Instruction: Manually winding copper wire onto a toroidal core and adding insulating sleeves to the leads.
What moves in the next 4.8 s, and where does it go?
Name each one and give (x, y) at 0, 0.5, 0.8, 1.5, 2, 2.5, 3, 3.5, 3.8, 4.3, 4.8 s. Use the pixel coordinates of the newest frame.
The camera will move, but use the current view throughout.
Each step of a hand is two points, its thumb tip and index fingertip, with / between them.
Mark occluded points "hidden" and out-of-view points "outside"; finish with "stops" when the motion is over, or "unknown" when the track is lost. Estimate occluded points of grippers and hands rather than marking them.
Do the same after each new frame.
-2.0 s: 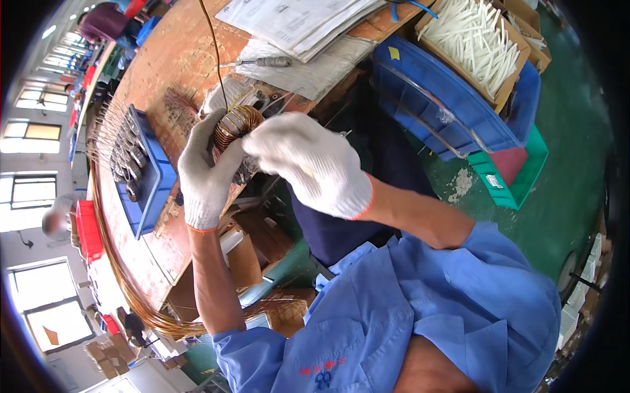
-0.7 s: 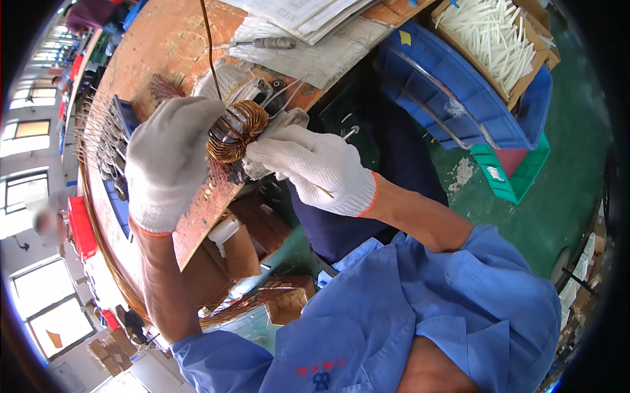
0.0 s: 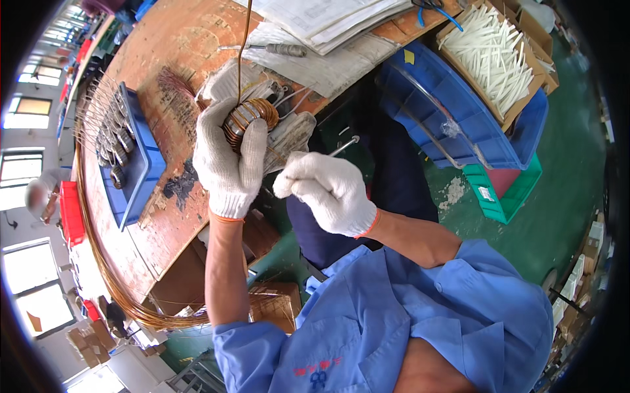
copper-wound toroidal coil with leads: (250, 123) (247, 124) (245, 122) (232, 144) (232, 148) (232, 151) (248, 123) (239, 123) (251, 122) (247, 124) (239, 118)
left hand: (255, 121)/(229, 105) (246, 144)/(221, 116) (240, 141)/(228, 112) (264, 142)/(235, 113) (270, 156)/(226, 119) (263, 149)/(224, 119) (253, 119)/(239, 108) (276, 124)/(239, 97) (270, 120)/(237, 100) (270, 121)/(232, 93) (269, 118)/(245, 97)
right hand: (288, 177)/(278, 183) (321, 191)/(309, 201) (341, 193)/(312, 205) (241, 143)/(212, 136) (229, 169)/(214, 166) (232, 142)/(229, 135) (306, 211)/(304, 209) (217, 19)/(221, 46) (268, 13)/(258, 20) (257, 32)/(249, 83) unknown

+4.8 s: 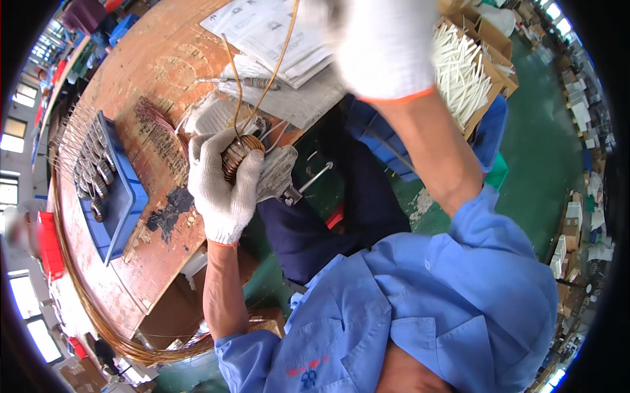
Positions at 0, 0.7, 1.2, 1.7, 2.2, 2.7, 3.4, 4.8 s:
copper-wound toroidal coil with leads: (242, 156) (238, 157) (241, 159) (241, 156) (242, 155) (244, 156) (236, 155) (208, 214)
left hand: (256, 152)/(234, 133) (256, 150)/(232, 132) (259, 151)/(235, 132) (258, 151)/(234, 132) (258, 151)/(232, 134) (251, 148)/(237, 132) (249, 158)/(227, 140) (220, 225)/(206, 204)
right hand: outside (243, 82)/(229, 114) (228, 109)/(221, 128) (233, 89)/(218, 87) (286, 55)/(273, 36) outside/(149, 11) (281, 192)/(296, 169) (287, 210)/(280, 201)

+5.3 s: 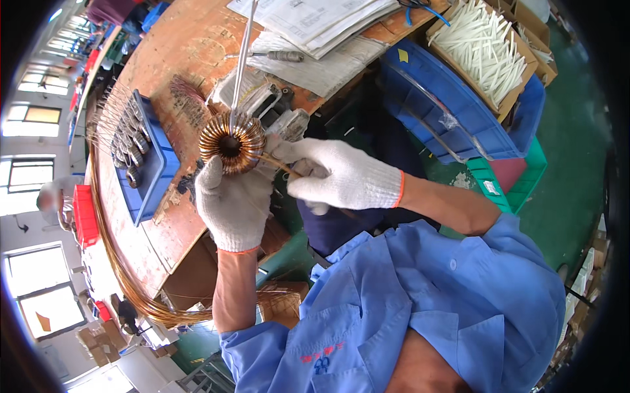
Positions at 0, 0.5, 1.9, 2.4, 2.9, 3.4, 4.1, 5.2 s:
copper-wound toroidal coil with leads: (231, 143) (245, 142) (236, 140) (250, 139) (252, 141) (252, 141) (264, 148) (271, 120)
left hand: (207, 160)/(234, 125) (239, 151)/(247, 121) (231, 153)/(240, 115) (251, 160)/(248, 113) (253, 163)/(251, 120) (255, 165)/(253, 120) (253, 173)/(258, 111) (256, 150)/(254, 105)
right hand: (296, 189)/(283, 169) (322, 129)/(307, 111) (292, 153)/(293, 129) (273, 152)/(270, 110) (271, 156)/(269, 113) (268, 157)/(267, 115) (277, 170)/(274, 128) (266, 148)/(278, 124)

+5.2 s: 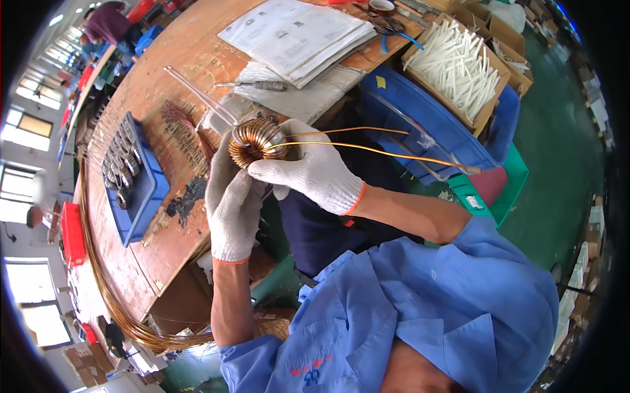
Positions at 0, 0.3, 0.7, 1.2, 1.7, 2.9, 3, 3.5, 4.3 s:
copper-wound toroidal coil with leads: (258, 143) (260, 144) (260, 144) (259, 158) (235, 137) (235, 135) (235, 135) (228, 136) (223, 144)
left hand: (244, 170)/(242, 130) (246, 166)/(238, 131) (250, 170)/(238, 128) (253, 172)/(243, 147) (234, 143)/(228, 131) (236, 143)/(228, 132) (236, 142)/(229, 131) (228, 141)/(223, 130) (223, 152)/(218, 140)
right hand: (253, 168)/(264, 147) (264, 167)/(257, 146) (276, 147)/(267, 151) (275, 138)/(272, 169) (280, 116)/(263, 125) (283, 117)/(265, 126) (284, 117)/(265, 127) (283, 119)/(267, 128) (280, 127)/(275, 114)

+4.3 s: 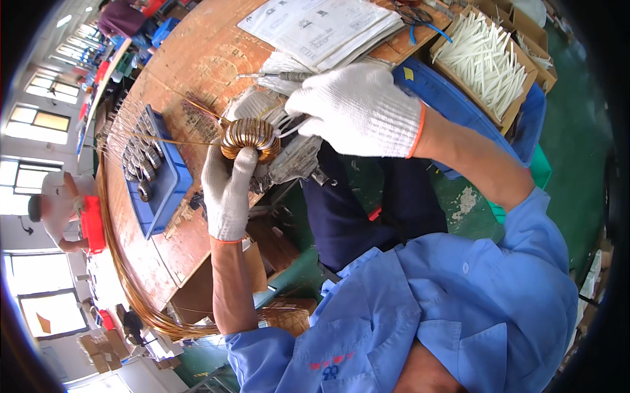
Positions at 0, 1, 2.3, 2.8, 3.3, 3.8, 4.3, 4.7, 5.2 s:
copper-wound toroidal coil with leads: (250, 140) (263, 140) stops
metal vise handle: (328, 181) (328, 179) (347, 155) stops
thin reddish wire strand: hidden hidden hidden hidden hidden (285, 205) (390, 236) (374, 232) (323, 176)
left hand: (250, 148)/(244, 135) (264, 144)/(251, 130) (222, 134)/(221, 143) (222, 148)/(227, 153) (224, 145)/(229, 152) (221, 143)/(226, 150) (346, 249)/(351, 225) (350, 231)/(352, 219) (190, 145)/(196, 134)
right hand: (311, 124)/(305, 110) (336, 156)/(332, 149) (382, 201)/(377, 195) (248, 179)/(242, 184) (220, 163)/(218, 170) (336, 247)/(340, 252) (438, 240)/(435, 239) (394, 246)/(386, 237) (378, 211)/(372, 210)

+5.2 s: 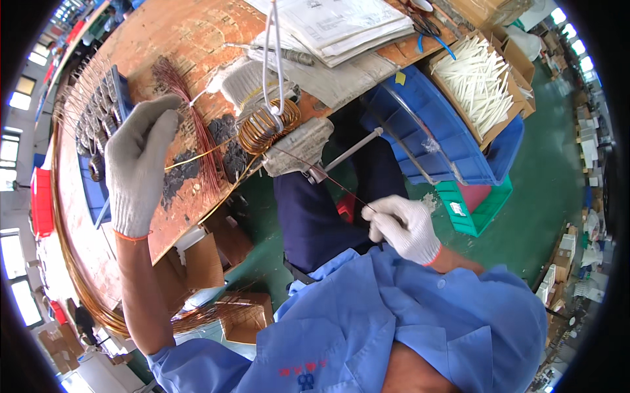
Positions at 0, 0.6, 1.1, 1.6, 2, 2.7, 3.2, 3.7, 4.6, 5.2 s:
thin reddish wire strand: (317, 171) (278, 136) (235, 124) (282, 137) (283, 138) (320, 127) (274, 92) hidden hidden hidden
left hand: (165, 114)/(174, 100) (202, 93)/(222, 88) (256, 162)/(255, 107) (164, 98)/(189, 72) (242, 145)/(229, 121) (263, 136)/(239, 120) (256, 147)/(245, 113) (271, 158)/(257, 106) (267, 152)/(248, 114) (259, 141)/(240, 118)
right hand: (375, 216)/(368, 214) (313, 159)/(310, 159) (301, 151)/(302, 158) (297, 149)/(300, 159) (297, 147)/(295, 156) (347, 134)/(348, 134) (287, 58)/(287, 53) (229, 10)/outside (422, 47)/(420, 47) (435, 10)/(446, 12)

